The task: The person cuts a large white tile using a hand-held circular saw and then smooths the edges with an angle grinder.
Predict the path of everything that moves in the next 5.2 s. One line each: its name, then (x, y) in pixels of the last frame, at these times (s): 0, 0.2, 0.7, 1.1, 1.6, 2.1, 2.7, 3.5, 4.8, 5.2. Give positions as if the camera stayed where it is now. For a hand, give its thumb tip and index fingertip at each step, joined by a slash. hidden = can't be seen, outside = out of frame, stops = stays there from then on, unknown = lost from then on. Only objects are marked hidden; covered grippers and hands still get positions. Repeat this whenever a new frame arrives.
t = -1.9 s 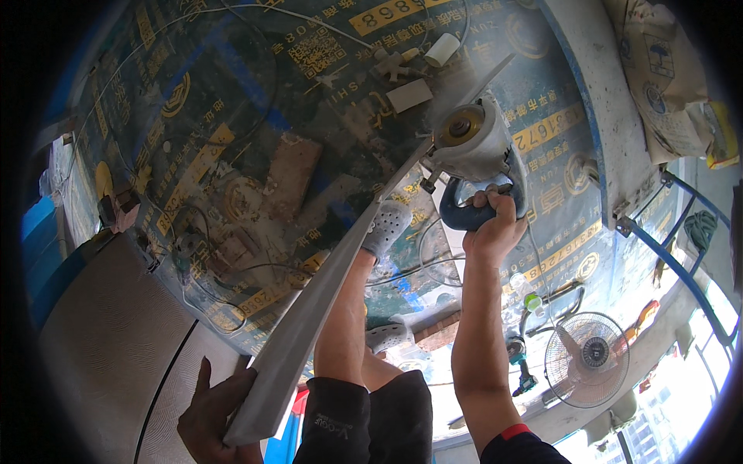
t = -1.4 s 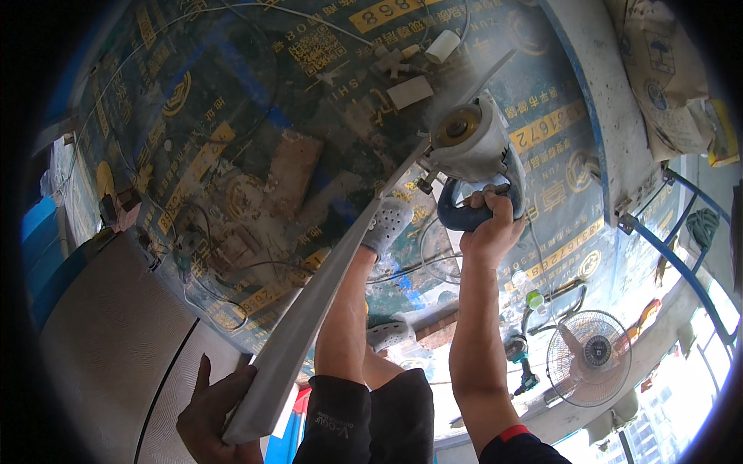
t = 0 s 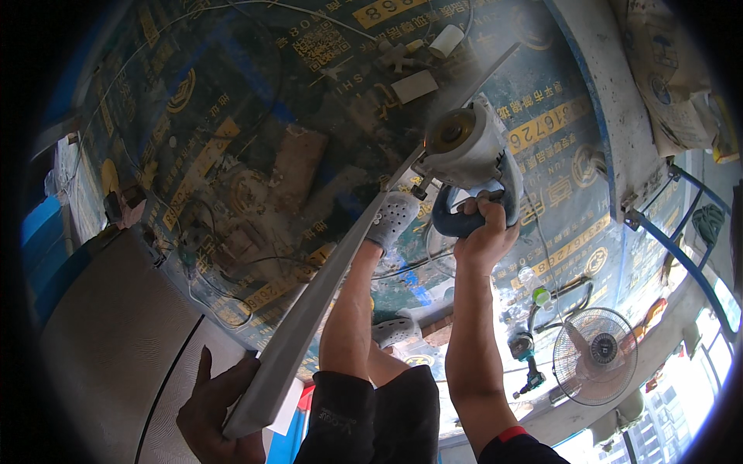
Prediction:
hand-held circular saw with blue handle: (468, 161) (464, 163) (462, 168) (457, 172) (454, 177) (449, 182) (449, 183) (448, 185) (435, 196) (433, 197)
right hand: (486, 205)/(488, 195) (486, 206)/(485, 196) (480, 212)/(478, 206) (479, 215)/(473, 210) (473, 221)/(471, 215) (467, 226)/(464, 221) (469, 226)/(465, 221) (468, 228)/(471, 217) (451, 240)/(453, 232) unknown

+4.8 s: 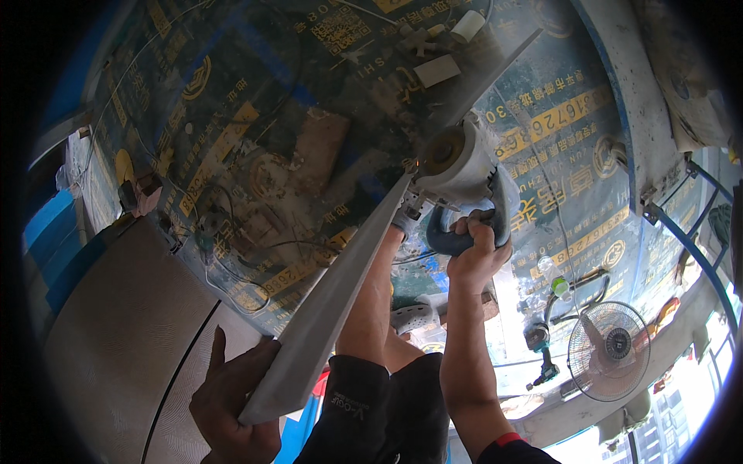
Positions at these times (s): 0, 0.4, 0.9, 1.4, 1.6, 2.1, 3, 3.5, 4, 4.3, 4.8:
left hand: (283, 388)/(243, 339) (283, 387)/(241, 339) (286, 387)/(254, 361) (281, 387)/(254, 367) (283, 388)/(244, 346) (282, 390)/(242, 342) (286, 389)/(240, 335) (287, 389)/(246, 343) (286, 392)/(247, 348) (284, 393)/(250, 352) (284, 391)/(244, 345)

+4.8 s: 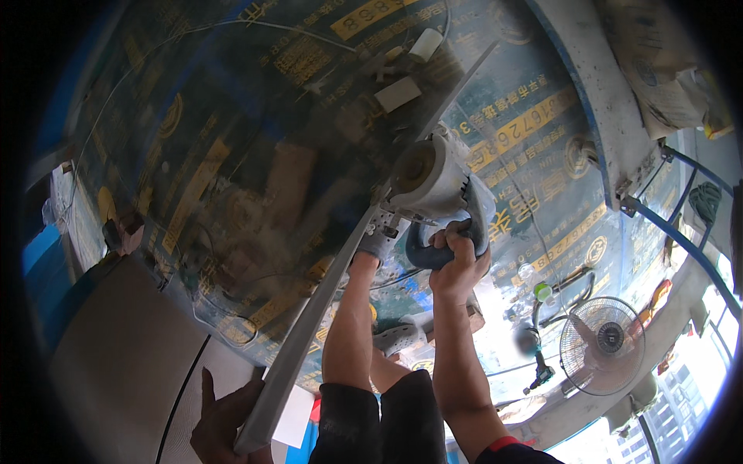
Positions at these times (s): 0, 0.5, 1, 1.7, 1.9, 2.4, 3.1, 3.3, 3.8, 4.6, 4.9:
large white L-shaped tile: (327, 288) (335, 269) (338, 264) (340, 267) (338, 272) (329, 328) (330, 336) (318, 354) (322, 356) (333, 362) (339, 361)
hand-held circular saw with blue handle: (435, 195) (469, 146) (499, 104) (486, 126) (510, 154) (613, 284) (515, 62) (416, 67) (372, 148) (384, 170) (389, 172)
left hand: (270, 422)/(229, 382) (272, 424)/(229, 378) (269, 421)/(253, 399) (266, 419)/(257, 400) (271, 420)/(273, 397) (374, 443)/(371, 409) (350, 424)/(336, 406) (332, 419)/(322, 406) (320, 421)/(289, 409) (375, 433)/(342, 428) (384, 432)/(351, 427)
right hand: (459, 237)/(453, 231) (499, 185)/(494, 179) (529, 138)/(530, 129) (518, 162)/(520, 153) (554, 200)/(550, 183) (665, 304)/(656, 282) (571, 77)/(535, 58) (462, 45)/(450, 45) (360, 109)/(369, 110) (381, 135)/(386, 134) (386, 138)/(392, 136)

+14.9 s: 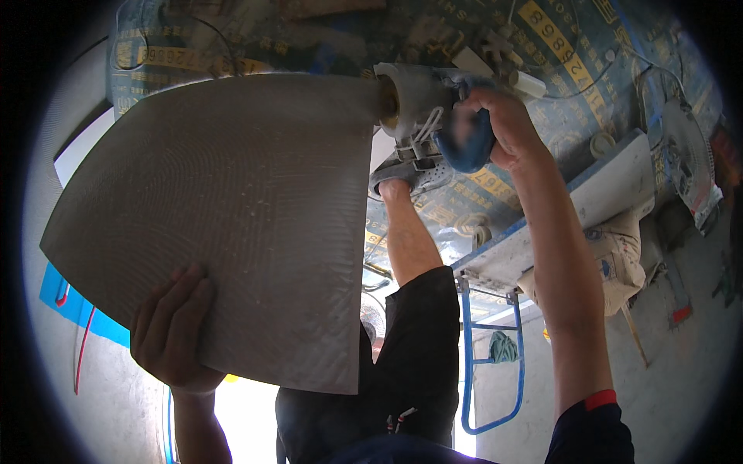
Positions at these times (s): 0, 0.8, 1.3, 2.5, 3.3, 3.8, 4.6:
large white L-shaped tile: (244, 201) (244, 199) (242, 197) (245, 199) (250, 163) (262, 148) (251, 135)
hand-held circular saw with blue handle: (426, 109) (423, 107) (428, 109) (425, 108) (569, 261) (447, 304) (382, 237)
left hand: (234, 317)/(200, 289) (232, 315)/(198, 288) (232, 314)/(197, 287) (226, 312)/(192, 286) (190, 258)/(180, 244) (150, 219)/(160, 192) (133, 155)/(101, 108)
right hand: (463, 99)/(468, 103) (461, 96)/(463, 100) (466, 97)/(467, 104) (464, 97)/(465, 104) (587, 288)/(585, 285) (466, 324)/(463, 321) (389, 256)/(387, 251)

